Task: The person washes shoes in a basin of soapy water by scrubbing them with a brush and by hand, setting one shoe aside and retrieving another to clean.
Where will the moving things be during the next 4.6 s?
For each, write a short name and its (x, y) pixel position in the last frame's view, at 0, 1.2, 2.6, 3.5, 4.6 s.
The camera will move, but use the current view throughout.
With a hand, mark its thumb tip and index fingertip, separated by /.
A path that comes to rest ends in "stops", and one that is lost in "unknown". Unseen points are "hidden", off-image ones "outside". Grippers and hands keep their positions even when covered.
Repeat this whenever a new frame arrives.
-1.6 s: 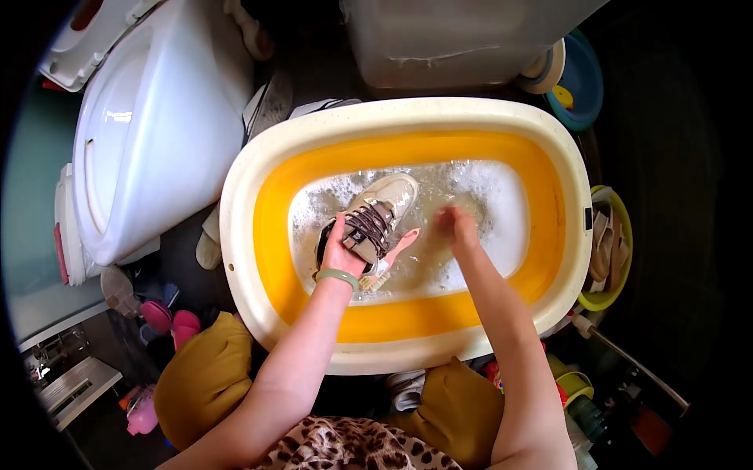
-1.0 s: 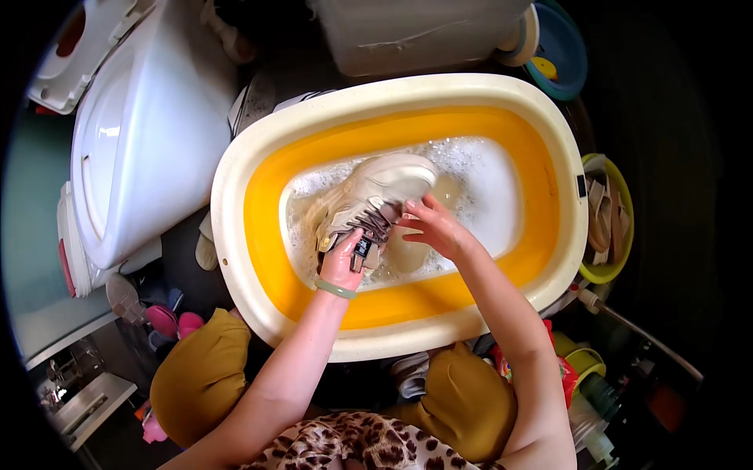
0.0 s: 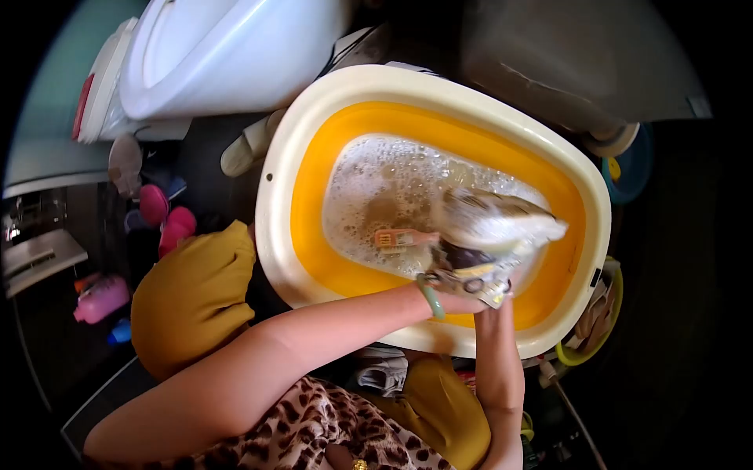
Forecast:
beige sneaker with dark laces: (488, 239) (393, 186) (396, 186) (383, 195) (382, 205)
pink scrubbing brush: (402, 239) (402, 239) (392, 244) (412, 201) (492, 223)
left hand: (491, 274)/(495, 257) (370, 150)/(380, 153) (375, 141)/(387, 148) (389, 187)/(386, 182) (368, 211)/(367, 192)
right hand: (520, 223)/(497, 206) (480, 189)/(474, 184) (400, 236)/(401, 214) (405, 195)/(400, 170) (481, 218)/(486, 198)

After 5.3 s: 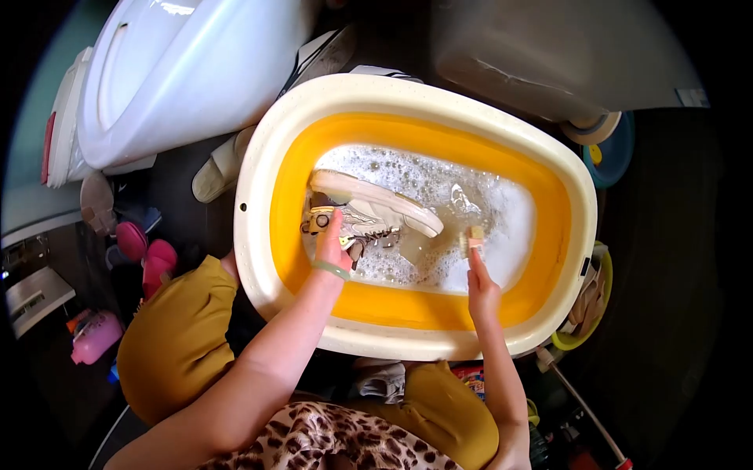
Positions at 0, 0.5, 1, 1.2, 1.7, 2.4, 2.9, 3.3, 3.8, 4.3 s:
beige sneaker with dark laces: (368, 215) (375, 205) (368, 214) (370, 213) (372, 216) (384, 216) (394, 222) (391, 226) (396, 222) (394, 218)
pink scrubbing brush: (476, 251) (327, 198) (475, 215) (448, 210) (438, 226) (440, 221) (470, 207) (444, 206) (469, 208) (454, 214)
left hand: (328, 187)/(334, 186) (334, 195)/(342, 195) (328, 192)/(334, 190) (324, 192)/(335, 187) (353, 227)/(336, 218) (399, 203)/(405, 167) (411, 195)/(400, 171) (408, 199)/(397, 177) (412, 193)/(400, 170) (405, 194)/(393, 171)
right hand: (458, 249)/(461, 227) (332, 198)/(313, 178) (465, 212)/(470, 191) (439, 213)/(443, 189) (436, 236)/(438, 212) (434, 216)/(442, 198) (464, 195)/(470, 177) (445, 201)/(454, 182) (461, 189)/(468, 174) (449, 203)/(454, 185)

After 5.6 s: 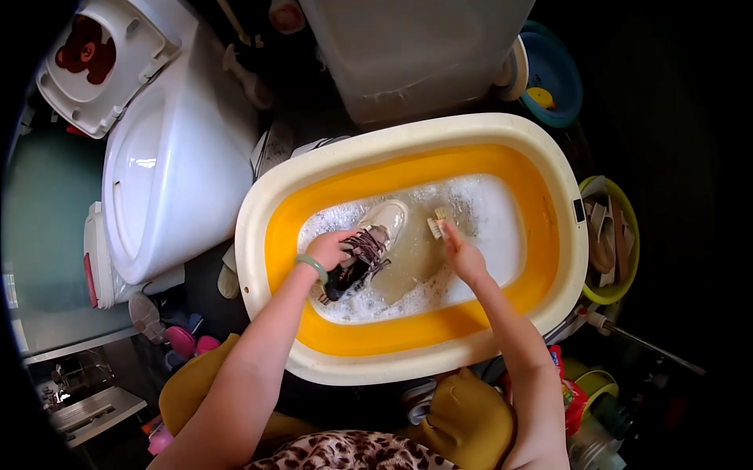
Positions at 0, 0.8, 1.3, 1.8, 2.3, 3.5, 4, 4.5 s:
beige sneaker with dark laces: (365, 247) (356, 255) (365, 260) (361, 264) (368, 265) (401, 242) (386, 263) (370, 282)
pink scrubbing brush: (445, 230) (449, 229) (389, 210) (383, 226) (387, 257) (401, 268) (396, 214) (409, 239)
left hand: (335, 240)/(347, 215) (322, 247)/(310, 240) (339, 257)/(322, 249) (335, 255)/(319, 251) (321, 249)/(318, 252) (364, 240)/(374, 239) (346, 243)/(361, 239) (347, 276)/(341, 261)
right hand: (437, 226)/(436, 202) (436, 227)/(441, 203) (386, 215)/(371, 196) (387, 235)/(367, 213) (395, 262)/(373, 241) (403, 279)/(387, 256) (392, 221)/(385, 199) (404, 244)/(398, 219)

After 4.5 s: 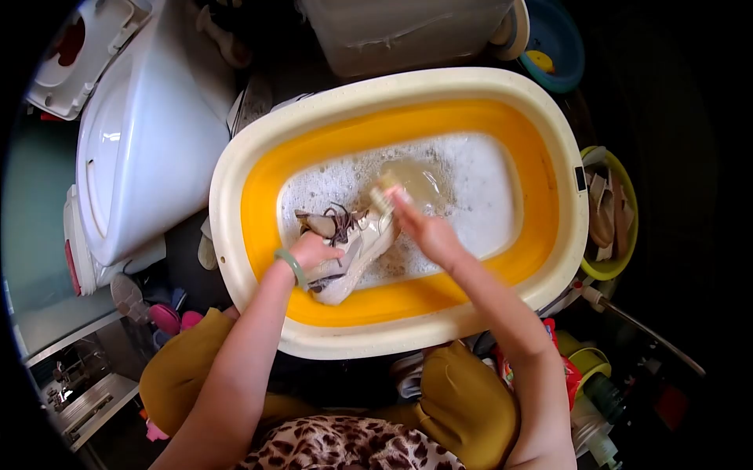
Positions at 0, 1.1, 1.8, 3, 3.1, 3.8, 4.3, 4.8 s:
beige sneaker with dark laces: (355, 247) (349, 240) (333, 236) (345, 239) (345, 238) (351, 232) (351, 231) (351, 225)
pink scrubbing brush: (397, 201) (427, 176) (398, 214) (378, 206) (390, 180) (358, 260) (370, 213) (356, 218)
left hand: (331, 241)/(325, 225) (320, 235)/(319, 211) (310, 221)/(313, 217) (320, 227)/(318, 215) (324, 222)/(323, 216) (319, 213)/(329, 216) (322, 206)/(332, 209) (316, 195)/(328, 195)
right hand: (392, 206)/(385, 179) (425, 175)/(416, 149) (395, 225)/(383, 202) (391, 215)/(367, 194) (392, 186)/(373, 160) (376, 268)/(349, 253) (381, 221)/(361, 200) (363, 230)/(345, 207)

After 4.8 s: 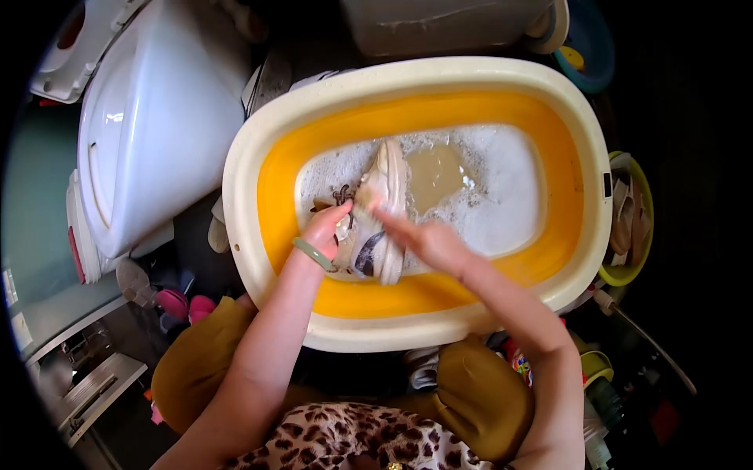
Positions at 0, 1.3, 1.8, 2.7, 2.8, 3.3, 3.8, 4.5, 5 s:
pink scrubbing brush: (382, 209) (437, 200) (416, 192) (433, 200) (435, 192) (428, 193) (425, 197) (424, 174) (424, 189)
left hand: (339, 182)/(351, 182) (350, 226)/(342, 217) (347, 218)/(350, 198) (348, 225)/(354, 201) (349, 227)/(356, 204) (350, 232)/(351, 205) (355, 231)/(353, 199) (345, 231)/(344, 199) (349, 229)/(346, 198)
right hand: (389, 223)/(371, 197) (434, 208)/(427, 181) (411, 191)/(408, 170) (429, 202)/(429, 177) (425, 208)/(428, 178) (420, 207)/(410, 181) (421, 207)/(411, 183) (420, 178)/(410, 158) (421, 197)/(410, 174)

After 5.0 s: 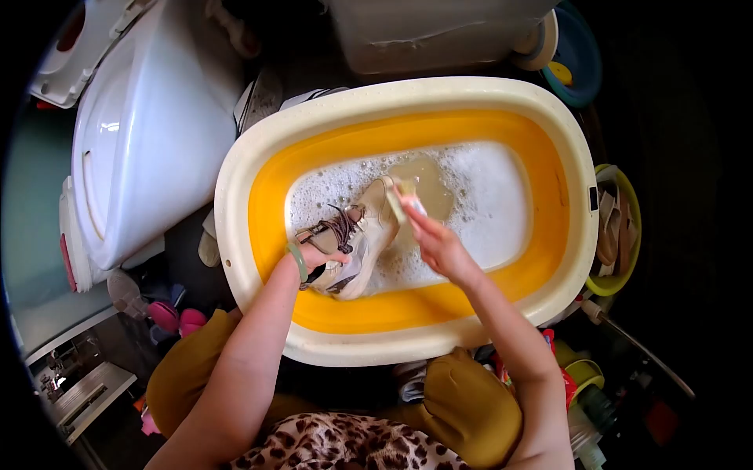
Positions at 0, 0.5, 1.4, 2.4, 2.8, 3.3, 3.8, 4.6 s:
beige sneaker with dark laces: (356, 239) (357, 233) hidden hidden (365, 220) (374, 233) (359, 234) (367, 232)
pink scrubbing brush: (409, 206) (445, 185) (432, 218) (426, 178) (452, 185) (388, 240) (368, 266) (364, 190)
right hand: (406, 214)/(396, 191) (433, 184)/(431, 165) (427, 207)/(424, 191) (423, 175)/(418, 155) (441, 188)/(439, 168) (392, 251)/(380, 225) (376, 269)/(367, 244) (378, 204)/(354, 184)

